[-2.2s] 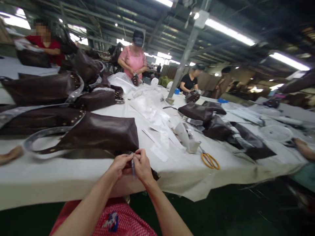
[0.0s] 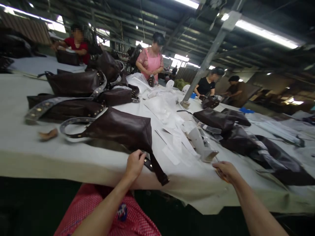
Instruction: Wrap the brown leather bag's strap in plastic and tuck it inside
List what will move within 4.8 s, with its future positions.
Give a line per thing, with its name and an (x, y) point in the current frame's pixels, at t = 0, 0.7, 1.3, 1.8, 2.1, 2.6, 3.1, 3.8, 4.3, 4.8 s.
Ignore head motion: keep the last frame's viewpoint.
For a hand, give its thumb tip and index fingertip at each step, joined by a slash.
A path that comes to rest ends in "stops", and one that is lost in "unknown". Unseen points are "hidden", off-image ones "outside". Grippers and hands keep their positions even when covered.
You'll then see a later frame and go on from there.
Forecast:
left hand: (146, 152)/(146, 157) (144, 157)/(144, 161) (145, 158)/(146, 156) (146, 157)/(147, 158) (147, 157)/(147, 158) (147, 156)/(147, 158) (149, 156)/(147, 158) (150, 156)/(147, 159) unknown

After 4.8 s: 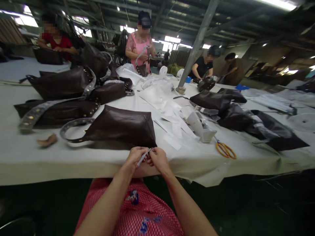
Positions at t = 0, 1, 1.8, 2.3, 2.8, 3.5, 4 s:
brown leather bag with studded strap: (123, 127) (125, 126) (125, 127) (126, 127) (131, 117) (135, 116) (136, 116)
narrow clear plastic strip: (143, 157) (143, 158) (167, 135) stops
right hand: (151, 152)/(150, 155) (151, 146)/(156, 152) (167, 153)/(164, 153) (163, 161)/(162, 156) (166, 150)/(165, 151) (169, 153)/(169, 144) (176, 153)/(172, 153)

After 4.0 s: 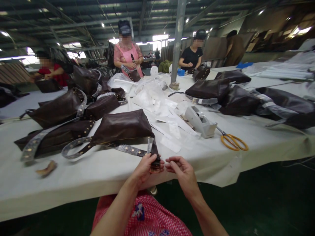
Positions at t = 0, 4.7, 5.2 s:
left hand: (159, 154)/(159, 156) (49, 172)/(55, 172) (37, 163)/(41, 168)

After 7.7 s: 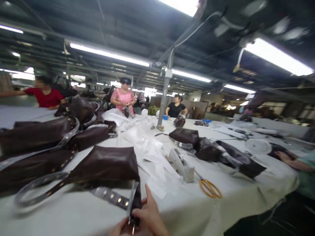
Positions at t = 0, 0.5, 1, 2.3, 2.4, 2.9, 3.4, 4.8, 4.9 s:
brown leather bag with studded strap: (107, 167) (110, 161) (114, 155) (112, 164) stops
translucent plastic sleeve: hidden hidden (130, 220) outside outside outside outside outside outside

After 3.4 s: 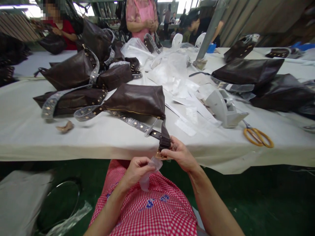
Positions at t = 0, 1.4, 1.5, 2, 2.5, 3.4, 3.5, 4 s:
translucent plastic sleeve: (148, 173) (151, 174) (151, 174) (150, 173) (152, 172) (152, 169) (152, 168) (152, 166)
left hand: (155, 168)/(155, 170) (157, 165)/(162, 163) (157, 165)/(161, 162) (158, 159)/(160, 159) (158, 160)/(161, 159) (160, 155)/(150, 139) (160, 153)/(149, 138) (158, 157)/(158, 156)
right hand: (162, 152)/(163, 143) (159, 149)/(159, 145) (159, 150)/(159, 146) (157, 151)/(158, 146) (162, 145)/(163, 147) (162, 144)/(165, 147) stops

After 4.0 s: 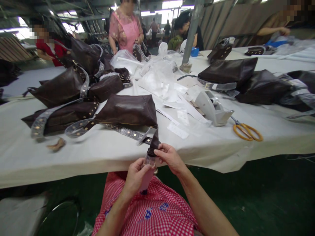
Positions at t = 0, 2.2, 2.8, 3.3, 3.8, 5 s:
translucent plastic sleeve: (147, 176) hidden (153, 181) (147, 181) (144, 187) (141, 183)
left hand: (152, 165)/(153, 164) (154, 154)/(155, 146) (158, 156)/(156, 150) (159, 161)/(158, 151) (151, 161)/(154, 161) (145, 162)/(144, 165)
right hand: (154, 151)/(158, 152) (159, 154)/(158, 154) (163, 156)/(162, 157) (161, 158)/(161, 161) (157, 146)/(154, 147) (147, 154)/(149, 150)

